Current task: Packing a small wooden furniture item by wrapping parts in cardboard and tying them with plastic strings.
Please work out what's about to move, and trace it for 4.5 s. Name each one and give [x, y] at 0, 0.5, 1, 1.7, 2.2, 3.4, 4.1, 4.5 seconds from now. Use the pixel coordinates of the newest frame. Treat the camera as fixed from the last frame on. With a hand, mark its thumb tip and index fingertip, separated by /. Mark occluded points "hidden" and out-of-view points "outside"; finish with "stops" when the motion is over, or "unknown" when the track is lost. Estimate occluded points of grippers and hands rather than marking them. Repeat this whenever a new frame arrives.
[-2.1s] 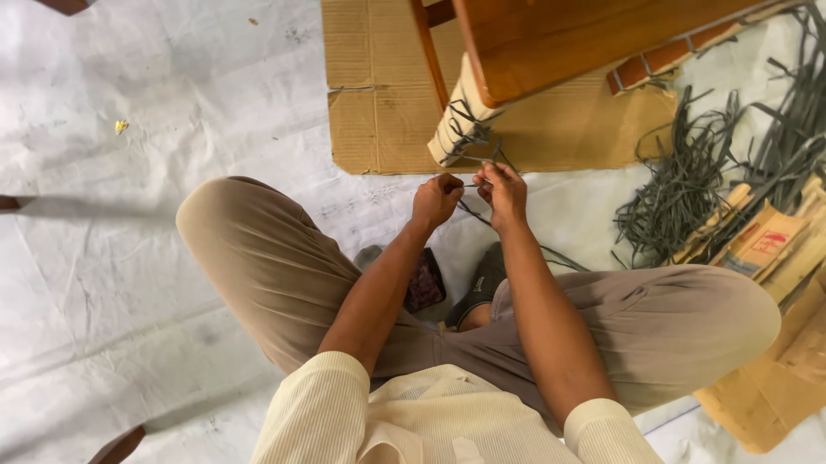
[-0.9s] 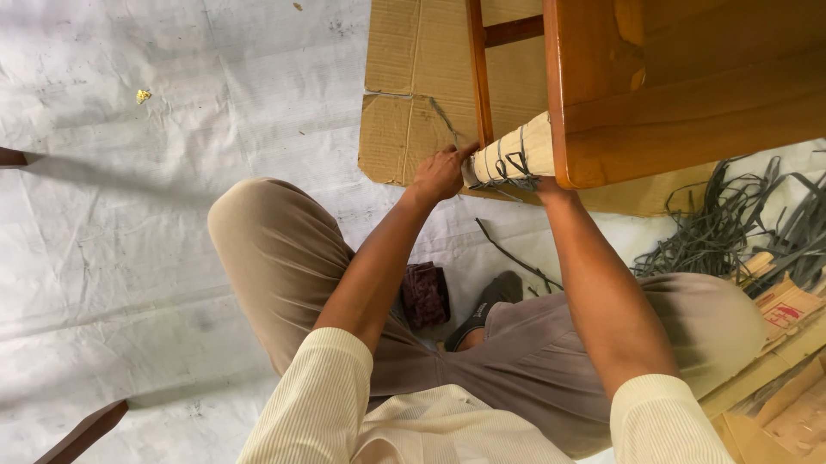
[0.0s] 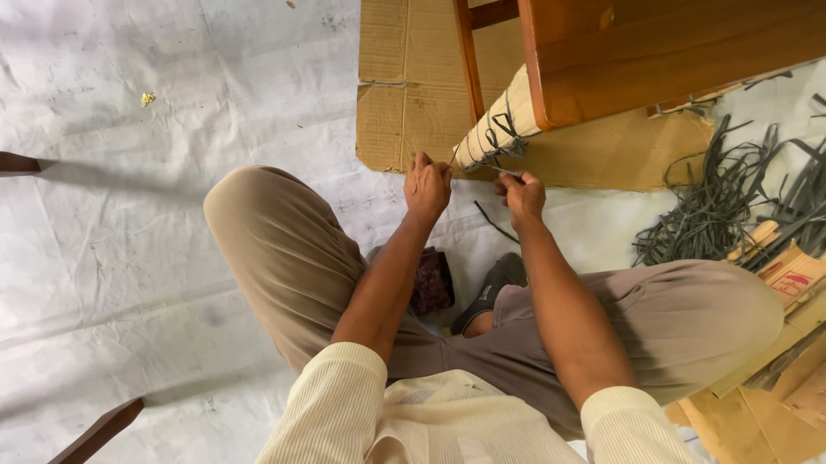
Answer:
black plastic string: [488, 168] [467, 183] [462, 189] [466, 187] [471, 188] [464, 180] stops
left hand: [451, 168]/[448, 169] [460, 180]/[454, 180] [462, 186]/[458, 188] [470, 189]/[463, 188] [465, 196]/[462, 192] [461, 175]/[462, 178] [460, 185]/[460, 176] [461, 188]/[457, 184]
right hand: [503, 174]/[503, 176] [473, 197]/[475, 195] [453, 209]/[454, 209] [466, 178]/[472, 175] [475, 184]/[478, 179] [467, 184]/[468, 181] stops

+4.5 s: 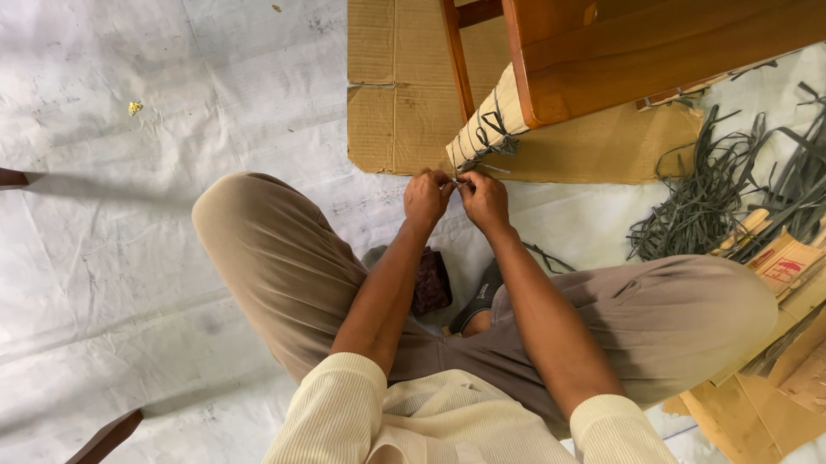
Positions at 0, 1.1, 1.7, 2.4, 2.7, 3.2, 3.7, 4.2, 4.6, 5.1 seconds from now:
left hand: [453, 184]/[449, 180] [438, 162]/[444, 155] [456, 182]/[452, 178] [455, 164]/[451, 171] [454, 164]/[449, 168] [453, 162]/[449, 170] [453, 162]/[450, 174] [456, 178]/[457, 172] [456, 177]/[457, 170] [444, 167]/[444, 162]

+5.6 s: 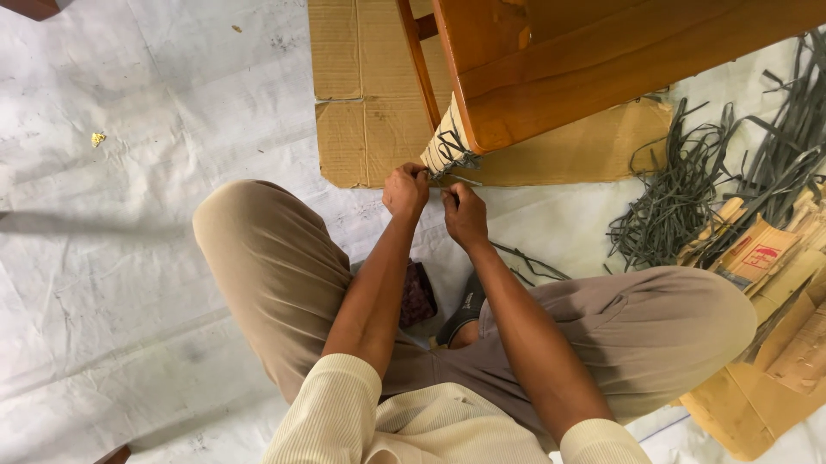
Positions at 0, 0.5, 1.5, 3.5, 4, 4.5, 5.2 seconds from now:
wooden chair: [565, 64] [565, 64] outside outside outside outside outside
black plastic string: [436, 182] [444, 180] [459, 169] stops
left hand: [424, 171]/[423, 169] [417, 171]/[417, 161] outside unknown
right hand: [443, 192]/[448, 192] [477, 170]/[475, 171] [635, 49]/[758, 28] [561, 43]/[695, 14] [559, 63]/[678, 40] [562, 60]/[674, 35] [630, 83]/[717, 25]

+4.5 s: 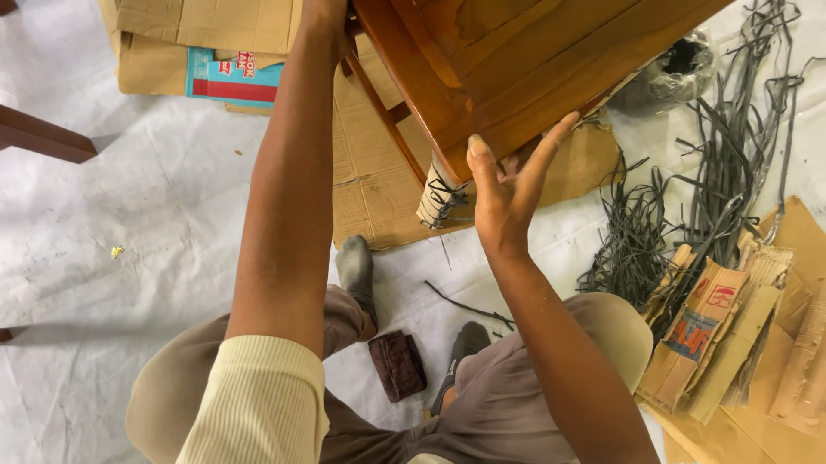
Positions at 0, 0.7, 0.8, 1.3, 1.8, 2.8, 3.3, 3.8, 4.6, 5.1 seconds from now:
wooden chair: [516, 71] [514, 74] [521, 73] [479, 82] [468, 62] [469, 91] [469, 91] [469, 91] [469, 91] [506, 113]
large flat cardboard sheet: [410, 165] [410, 165] [410, 165] [410, 165] [410, 165] [410, 165] [410, 165] [410, 165] [419, 198] [410, 174]
tangle of black plastic strings: [629, 238] [629, 238] [629, 238] [629, 238] [629, 238] [628, 241] [617, 231] [622, 241] [659, 244] [659, 244]
left hand: outside outside outside [359, 1]/outside [416, 50]/[380, 29] [495, 285]/[469, 269] [485, 293]/[463, 276] [489, 287]/[468, 275] [409, 253]/[389, 239] [379, 214]/[382, 227]
right hand: [477, 149]/[569, 117] [544, 156]/[608, 103] [556, 159]/[616, 104] [572, 172]/[634, 107] [657, 187]/[716, 113] [614, 168]/[620, 167] [594, 145]/[603, 147] [601, 203]/[599, 197] [642, 226]/[634, 215] [656, 184]/[686, 147]

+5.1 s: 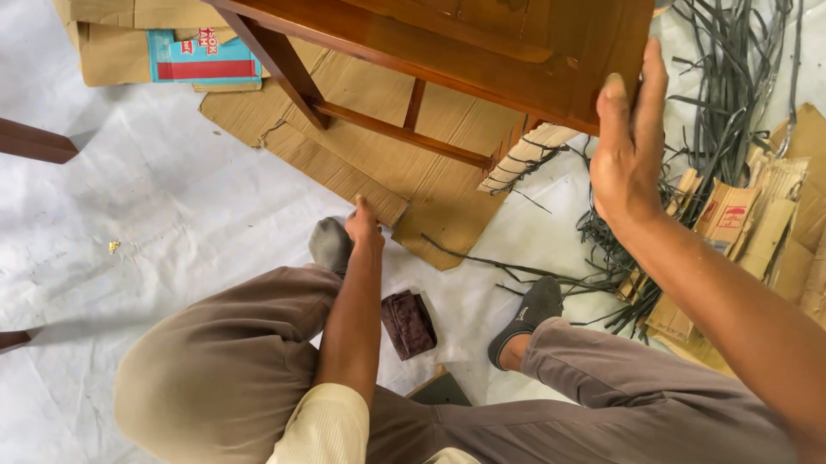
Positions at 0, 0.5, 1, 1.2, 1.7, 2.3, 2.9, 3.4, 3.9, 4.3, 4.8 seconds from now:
wooden chair: [452, 58] [455, 49] [470, 52] [454, 54] [442, 21] stops
large flat cardboard sheet: [381, 148] [376, 150] [401, 141] [394, 137] [397, 127] [390, 118] stops
narrow folded cardboard strip: [661, 232] [661, 232] [661, 232] [661, 232] [661, 232] [637, 198] [648, 192] [662, 170] [690, 144] [523, 183] [434, 159]
left hand: [360, 196]/[366, 209] [375, 201]/[379, 221] [416, 207]/[423, 224] [417, 211]/[425, 228] [453, 221]/[455, 239] [465, 226]/[459, 243] [464, 229]/[460, 246] [464, 231]/[460, 248] [519, 212]/[515, 219] [533, 204]/[525, 192] [443, 181]/[450, 169]
right hand: [605, 93]/[634, 48] [665, 62]/[680, 12] [754, 37]/[744, 1] [756, 36]/[716, 29] [645, 186]/[647, 194] [616, 245]/[612, 253] [612, 239]/[628, 240] [637, 255]/[654, 258] [646, 229]/[666, 218] [562, 253]/[569, 220] [465, 220]/[477, 193]

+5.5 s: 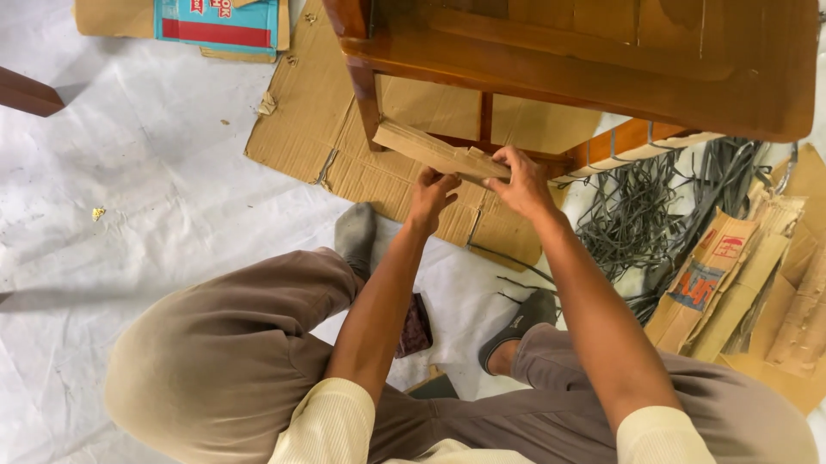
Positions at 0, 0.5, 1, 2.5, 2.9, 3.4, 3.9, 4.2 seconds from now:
narrow folded cardboard strip: [443, 155] [461, 137] [472, 138] [460, 185] [460, 185] hidden hidden hidden
stack of flattened cardboard with blue and red print: [187, 23] [187, 23] [187, 23] [187, 23] [187, 23] outside outside outside
left hand: [452, 174]/[452, 171] [455, 156]/[454, 159] [440, 147]/[441, 119] [257, 211]/[231, 198] [236, 202]/[194, 201] [237, 206]/[194, 206] stops
right hand: [484, 181]/[497, 159] [488, 154]/[484, 127] [491, 156]/[487, 125] [326, 168]/[330, 162] [311, 46]/[324, 57] outside outside outside

